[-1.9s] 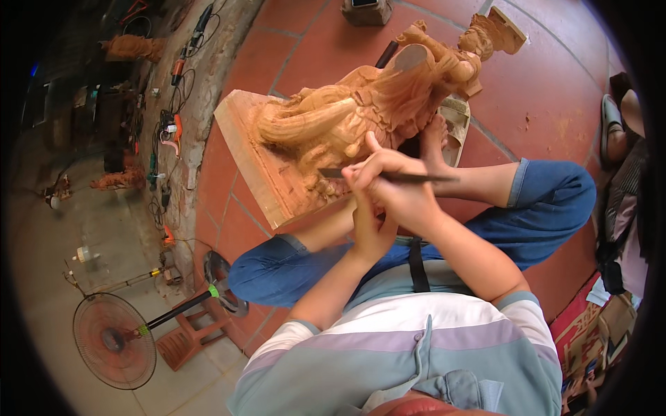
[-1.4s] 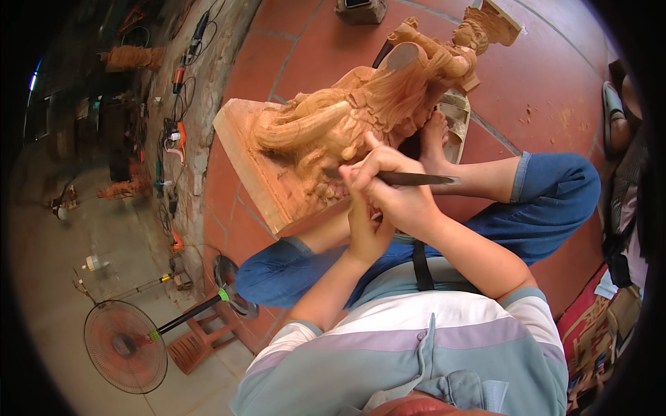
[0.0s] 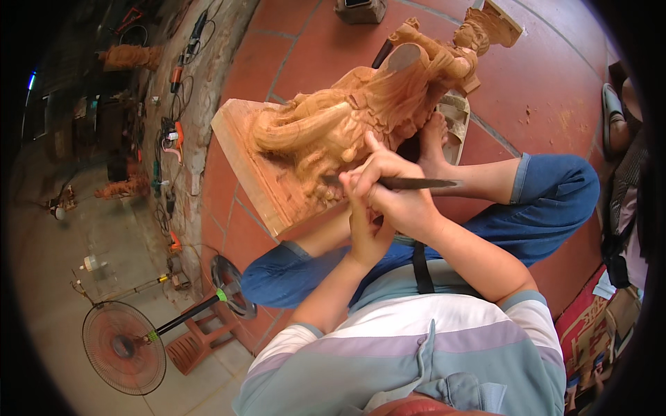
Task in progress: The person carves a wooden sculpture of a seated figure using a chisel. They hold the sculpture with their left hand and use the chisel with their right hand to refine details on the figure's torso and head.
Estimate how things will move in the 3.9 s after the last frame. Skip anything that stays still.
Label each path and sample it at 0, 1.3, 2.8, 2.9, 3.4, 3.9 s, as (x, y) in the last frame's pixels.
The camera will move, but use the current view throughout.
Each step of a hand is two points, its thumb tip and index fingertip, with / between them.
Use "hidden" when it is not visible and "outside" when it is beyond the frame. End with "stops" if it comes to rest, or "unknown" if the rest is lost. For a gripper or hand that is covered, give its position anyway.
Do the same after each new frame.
flat steel chisel: (393, 183) (383, 121) (397, 180) (392, 174) (395, 197) (412, 197)
left hand: (396, 203)/(345, 168) (399, 187)/(337, 145) (399, 199)/(376, 164) (400, 198)/(381, 165) (400, 202)/(383, 175) (399, 209)/(382, 174)
right hand: (359, 181)/(365, 189) (358, 142)/(350, 140) (367, 176)/(369, 181) (372, 176)/(373, 182) (370, 198)/(370, 201) (380, 187)/(379, 191)

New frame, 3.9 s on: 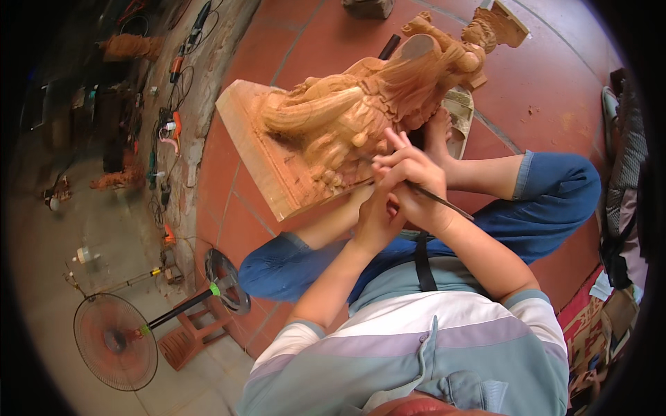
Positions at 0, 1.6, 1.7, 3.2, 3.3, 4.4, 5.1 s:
flat steel chisel: (418, 188) (415, 173) (417, 180) (440, 156) (439, 153) (413, 173) (402, 179)
left hand: (404, 201)/(389, 164) (395, 191)/(372, 153) (395, 190)/(373, 152) (411, 198)/(374, 160) (411, 196)/(372, 158) (380, 161)/(374, 139) (380, 162)/(375, 148)
right hand: (386, 176)/(386, 180) (382, 171)/(386, 177) (384, 171)/(388, 177) (410, 151)/(409, 150) (406, 145)/(402, 145) (382, 171)/(395, 164) (379, 169)/(389, 167)

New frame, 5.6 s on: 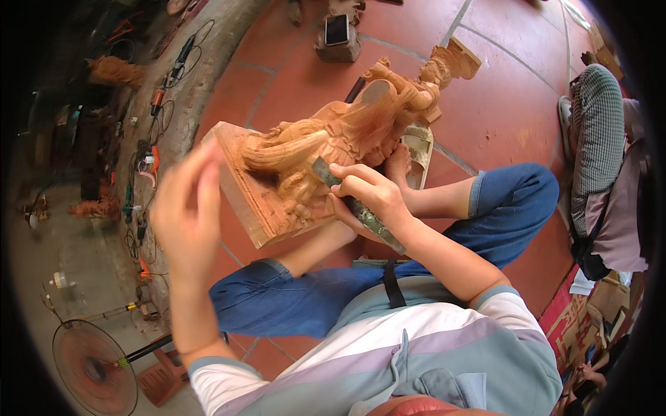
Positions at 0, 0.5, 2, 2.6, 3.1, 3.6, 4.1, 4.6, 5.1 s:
left hand: (223, 174)/(222, 148) (238, 116)/(237, 116) (233, 115)/(233, 119) stops

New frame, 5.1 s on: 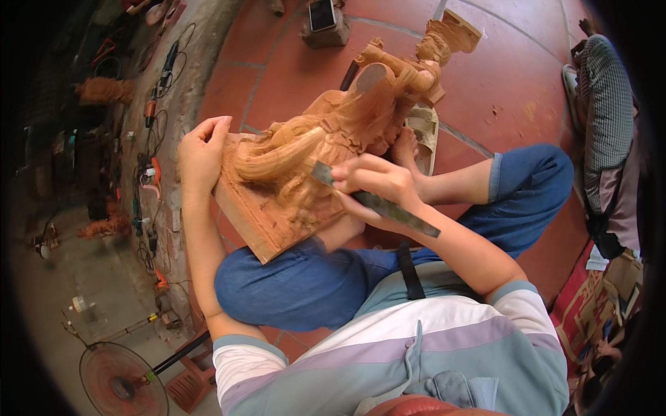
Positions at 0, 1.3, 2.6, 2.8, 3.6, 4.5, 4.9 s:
flat steel chisel: (373, 201) (292, 130) (251, 146) (253, 148) (248, 146) (485, 108) (489, 92)
carved wooden figure sculpture: (333, 136) (325, 146) (330, 151) (329, 149) (329, 147) (333, 138) (335, 138)
right hand: (343, 193)/(349, 189) (316, 155)/(311, 143) (297, 162)/(281, 147) (301, 162)/(287, 149) (294, 160)/(280, 149) (451, 103)/(445, 97) (459, 79)/(460, 76)

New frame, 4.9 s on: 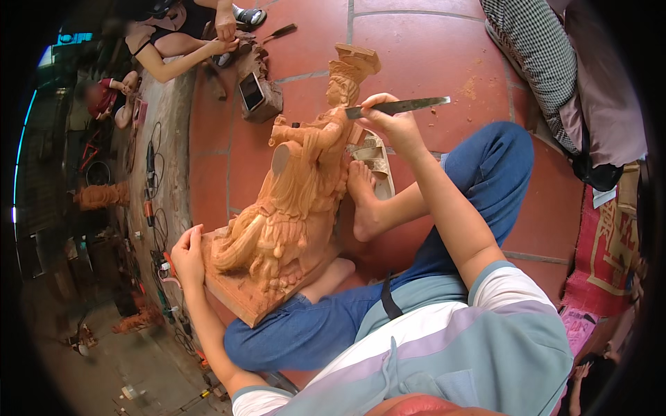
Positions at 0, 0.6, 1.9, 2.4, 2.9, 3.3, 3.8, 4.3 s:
flat steel chisel: (396, 107) (381, 114) (369, 121) (370, 103) (365, 92) (357, 114) (366, 100) (359, 87)
right hand: (363, 112)/(363, 109) (349, 128)/(352, 127) (344, 130)/(347, 130) (339, 126)/(341, 122) (344, 116)/(344, 113) (337, 125)/(340, 124) (339, 122)/(339, 118) (339, 114)/(338, 111)

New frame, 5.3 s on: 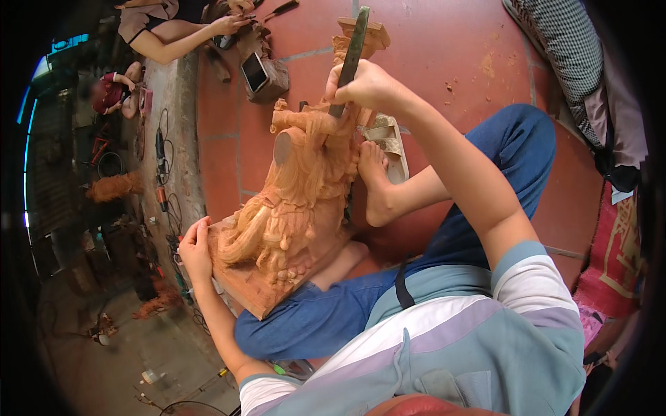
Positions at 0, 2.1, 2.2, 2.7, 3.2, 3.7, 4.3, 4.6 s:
flat steel chisel: (350, 64) (396, 103) (397, 97) (394, 111) (396, 100) (380, 91) (385, 100) (385, 99)
right hand: (338, 97)/(337, 94) (357, 107)/(361, 110) (361, 99)/(366, 103) (360, 113)/(365, 116) (360, 105)/(363, 106) (351, 102)/(349, 98) (347, 115)/(351, 115) (347, 115)/(349, 115)

